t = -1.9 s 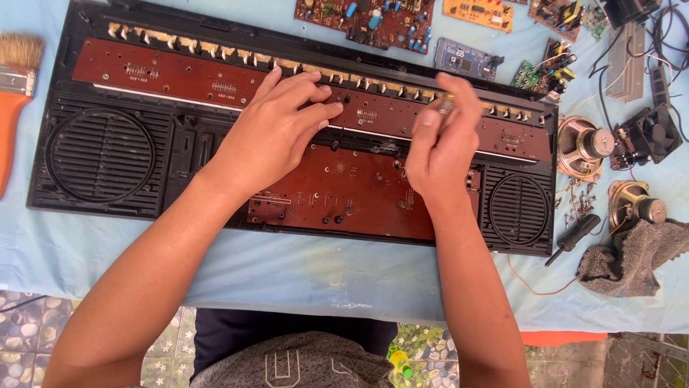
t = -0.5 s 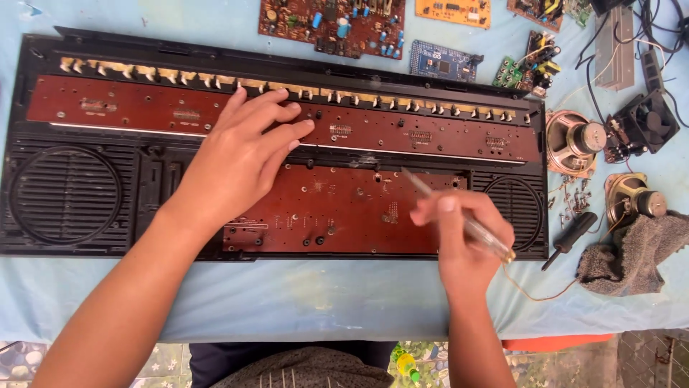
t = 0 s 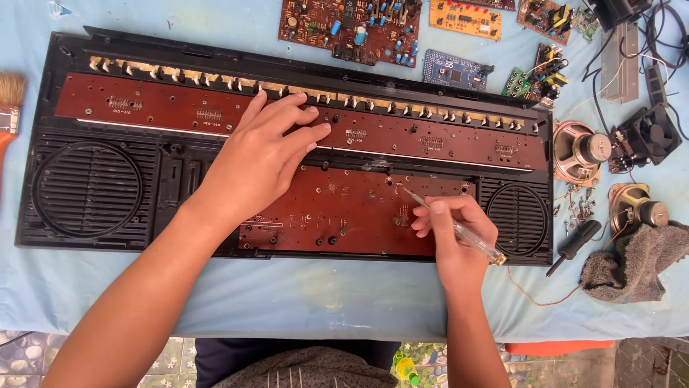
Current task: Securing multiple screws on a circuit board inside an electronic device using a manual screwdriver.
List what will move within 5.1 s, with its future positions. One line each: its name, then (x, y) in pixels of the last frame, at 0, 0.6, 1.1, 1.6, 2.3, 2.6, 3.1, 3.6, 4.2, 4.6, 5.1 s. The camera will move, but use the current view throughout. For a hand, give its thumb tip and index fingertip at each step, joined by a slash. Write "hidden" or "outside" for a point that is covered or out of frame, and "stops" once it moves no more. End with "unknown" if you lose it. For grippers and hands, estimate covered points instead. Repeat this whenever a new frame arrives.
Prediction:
clear-handled tester screwdriver with brass cap: (454, 225) (460, 211) (458, 213) (455, 212) (454, 209) (462, 213) stops
right hand: (438, 201)/(427, 207) (453, 176)/(429, 203) (453, 178)/(424, 210) (456, 176)/(426, 210) (452, 174)/(420, 204) (465, 179)/(432, 208) (462, 177)/(430, 208) (458, 177)/(428, 210) stops

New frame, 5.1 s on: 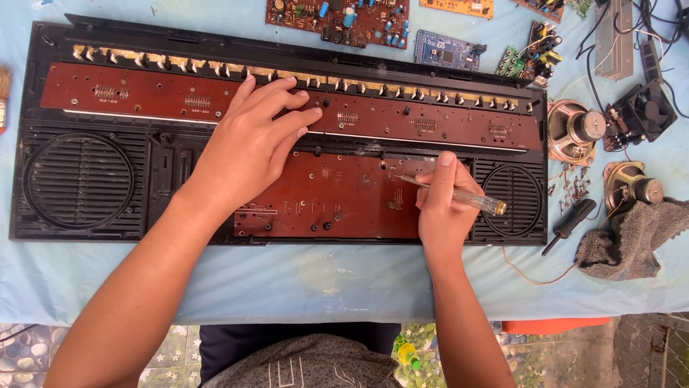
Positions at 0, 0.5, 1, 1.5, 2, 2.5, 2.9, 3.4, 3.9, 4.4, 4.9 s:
clear-handled tester screwdriver with brass cap: (452, 193) (451, 192) (441, 196) (449, 192) (449, 191) (459, 190) (480, 178) (412, 122) (410, 116) (399, 114) (410, 120)
right hand: (448, 156)/(418, 187) (447, 156)/(418, 187) (437, 161)/(410, 194) (447, 156)/(418, 191) (443, 154)/(419, 190) (459, 157)/(431, 176) (495, 141)/(436, 184) (416, 81)/(416, 78) (402, 79)/(407, 65) (393, 78)/(387, 66) (418, 79)/(410, 69)

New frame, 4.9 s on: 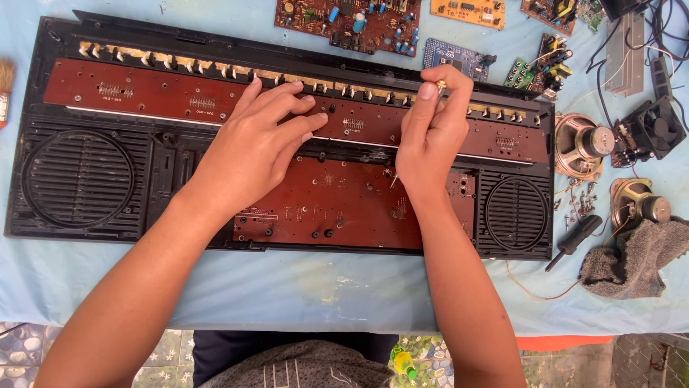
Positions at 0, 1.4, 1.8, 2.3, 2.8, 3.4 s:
clear-handled tester screwdriver with brass cap: (420, 131) (429, 137) (429, 137) (435, 138) (432, 137) (429, 137)
right hand: (430, 90)/(422, 80) (445, 97)/(436, 89) (444, 97)/(436, 89) (458, 97)/(451, 88) (451, 96)/(443, 90) (446, 94)/(439, 87)

